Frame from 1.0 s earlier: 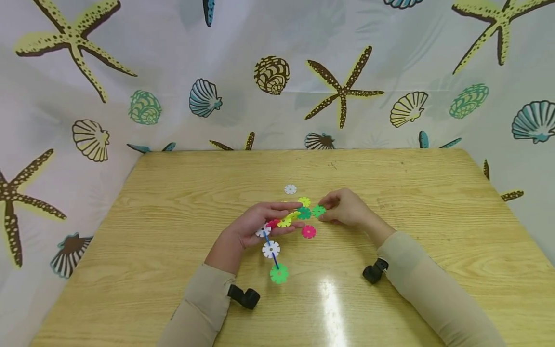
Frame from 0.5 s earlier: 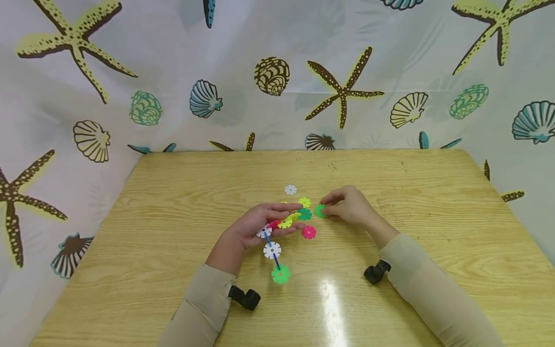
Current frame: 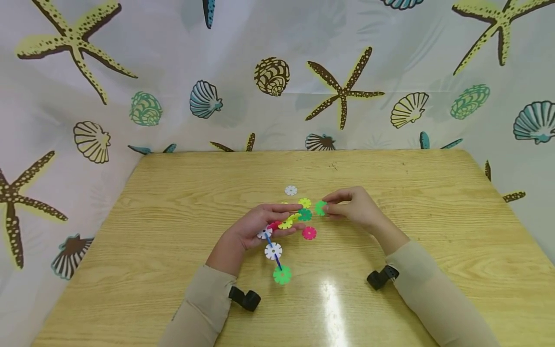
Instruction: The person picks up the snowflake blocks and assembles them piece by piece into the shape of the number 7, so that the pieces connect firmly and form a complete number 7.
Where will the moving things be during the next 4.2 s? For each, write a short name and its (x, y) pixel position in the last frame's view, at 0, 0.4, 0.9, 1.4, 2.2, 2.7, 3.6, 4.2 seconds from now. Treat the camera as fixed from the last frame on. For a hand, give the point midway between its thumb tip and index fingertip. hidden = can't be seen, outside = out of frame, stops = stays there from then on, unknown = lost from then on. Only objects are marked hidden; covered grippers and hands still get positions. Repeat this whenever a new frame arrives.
multicolored snowflake block chain: (286, 224) (286, 224) (287, 224) (289, 227) (296, 229) (293, 228) (282, 230) (274, 227)
light green snowflake block: (322, 208) (318, 209) (318, 210) (319, 214) (324, 213) (319, 212) (311, 216) (304, 213)

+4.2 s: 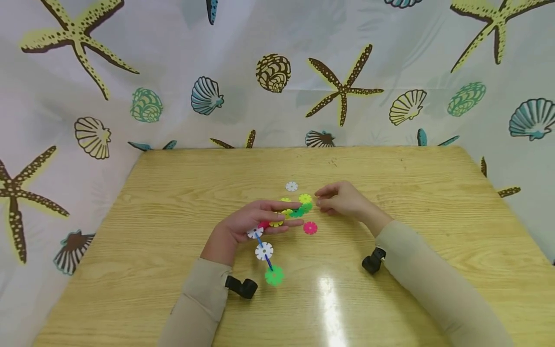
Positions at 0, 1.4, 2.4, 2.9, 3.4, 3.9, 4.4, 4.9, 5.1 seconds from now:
yellow snowflake block: (305, 199) (304, 197) (314, 205) (313, 209) (317, 213) (315, 213) (312, 208) stops
right hand: (298, 196) (288, 191) (299, 199) (299, 203) (301, 207) (299, 206) (293, 189) (284, 182) (278, 183)

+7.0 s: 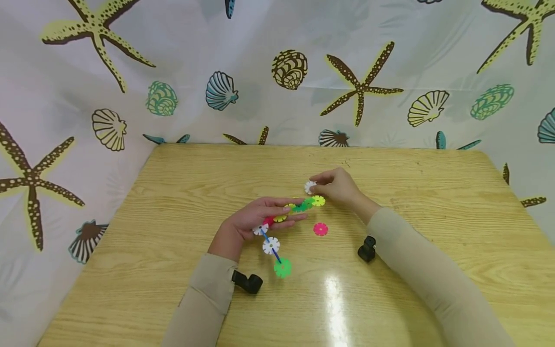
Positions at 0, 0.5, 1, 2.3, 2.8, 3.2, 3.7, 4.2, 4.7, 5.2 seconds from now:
multicolored snowflake block chain: (280, 218) (280, 216) (282, 217) (284, 219) (287, 222) (292, 223) (283, 226) (278, 224) (266, 217) (249, 216)
light green snowflake block: (309, 203) (309, 202) (311, 203) (315, 207) (319, 210) (322, 210) (314, 211) (308, 207) (293, 201) (276, 199)
yellow snowflake block: (318, 200) (318, 200) (321, 201) (326, 206) (330, 207) (333, 207) (324, 210) (317, 206) (302, 199) (286, 197)
white snowflake block: (310, 188) (317, 190) (326, 193) (337, 204) (340, 204) (341, 204) (330, 206) (324, 201) (309, 194) (293, 193)
left hand: (281, 202) (281, 201) (284, 201) (287, 206) (290, 209) (295, 206) (296, 207) (290, 203) (279, 197) (264, 194)
right hand: (293, 183) (300, 186) (308, 189) (319, 199) (321, 200) (322, 199) (313, 201) (309, 195) (298, 192) (289, 194)

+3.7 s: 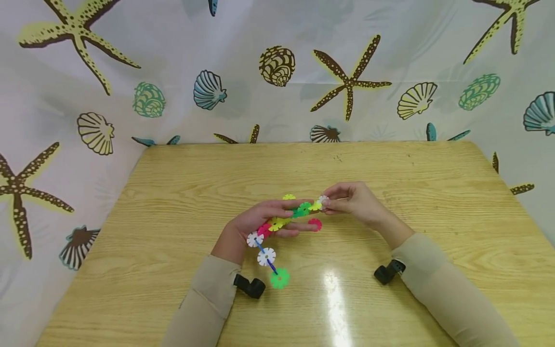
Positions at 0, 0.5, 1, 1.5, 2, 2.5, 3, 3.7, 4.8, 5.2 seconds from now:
multicolored snowflake block chain: (276, 224) (271, 222) (258, 216) (241, 216) (228, 218) (234, 216) (238, 210) (241, 211) (255, 218) (258, 220)
light green snowflake block: (306, 208) (300, 204) (285, 198) (268, 197) (256, 199) (261, 199) (264, 193) (268, 194) (284, 201) (287, 203)
yellow snowflake block: (316, 206) (309, 203) (294, 196) (278, 195) (265, 197) (270, 197) (274, 190) (277, 192) (294, 199) (297, 202)
white snowflake block: (323, 202) (316, 198) (301, 191) (285, 190) (272, 192) (277, 191) (281, 185) (285, 186) (302, 195) (305, 198)
yellow snowflake block: (289, 198) (289, 198) (289, 198) (289, 198) (289, 198) (288, 200) (290, 199) (299, 190) (311, 192) (313, 195)
left hand: (288, 204) (283, 201) (271, 195) (256, 193) (242, 196) (247, 195) (251, 190) (254, 191) (268, 200) (271, 202)
right hand: (305, 198) (301, 192) (291, 189) (282, 192) (274, 196) (273, 196) (275, 197) (285, 187) (296, 187) (297, 191)

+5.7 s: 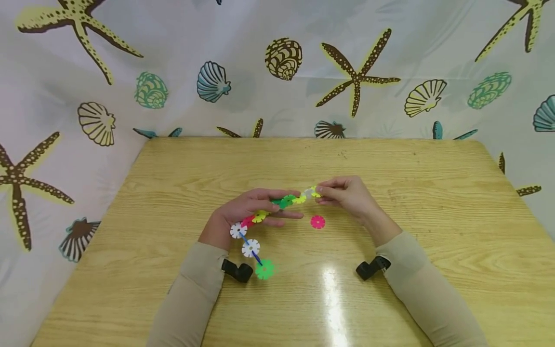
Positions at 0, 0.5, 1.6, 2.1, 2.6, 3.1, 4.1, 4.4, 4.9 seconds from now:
multicolored snowflake block chain: (259, 216) (248, 214) (250, 216) (251, 217) (253, 218) (258, 219) (264, 221) stops
light green snowflake block: (290, 200) (279, 196) (281, 197) (283, 200) (285, 200) (288, 202) (295, 205) stops
yellow snowflake block: (317, 192) (309, 186) (311, 189) (313, 191) (314, 192) (318, 193) (325, 199) stops
pink snowflake block: (318, 222) (318, 222) (322, 216) (326, 202) (328, 193) (330, 192) (336, 197) stops
right hand: (300, 186) (306, 189) (303, 211) (308, 195) (310, 188) (314, 187) (317, 192) stops

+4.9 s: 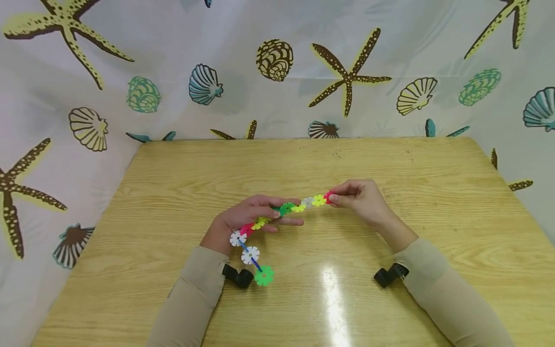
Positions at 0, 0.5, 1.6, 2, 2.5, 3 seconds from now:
multicolored snowflake block chain: (258, 224) (256, 223) (264, 221) (266, 222) (277, 198) (314, 187)
light green snowflake block: (289, 207) (288, 206) (294, 208) (298, 208) (306, 197) (321, 191)
yellow snowflake block: (299, 207) (298, 207) (305, 205) (308, 205) (317, 198) (327, 198)
white snowflake block: (308, 202) (307, 202) (315, 201) (318, 201) (328, 200) (334, 204)
yellow snowflake block: (318, 200) (317, 203) (325, 201) (327, 200) (337, 202) (340, 213)
pink snowflake block: (330, 198) (326, 199) (334, 198) (336, 198) (347, 205) (349, 221)
left hand: (275, 204) (273, 204) (269, 204) (269, 203) (281, 190) (302, 183)
right hand: (311, 193) (307, 196) (314, 195) (316, 194) (326, 199) (328, 214)

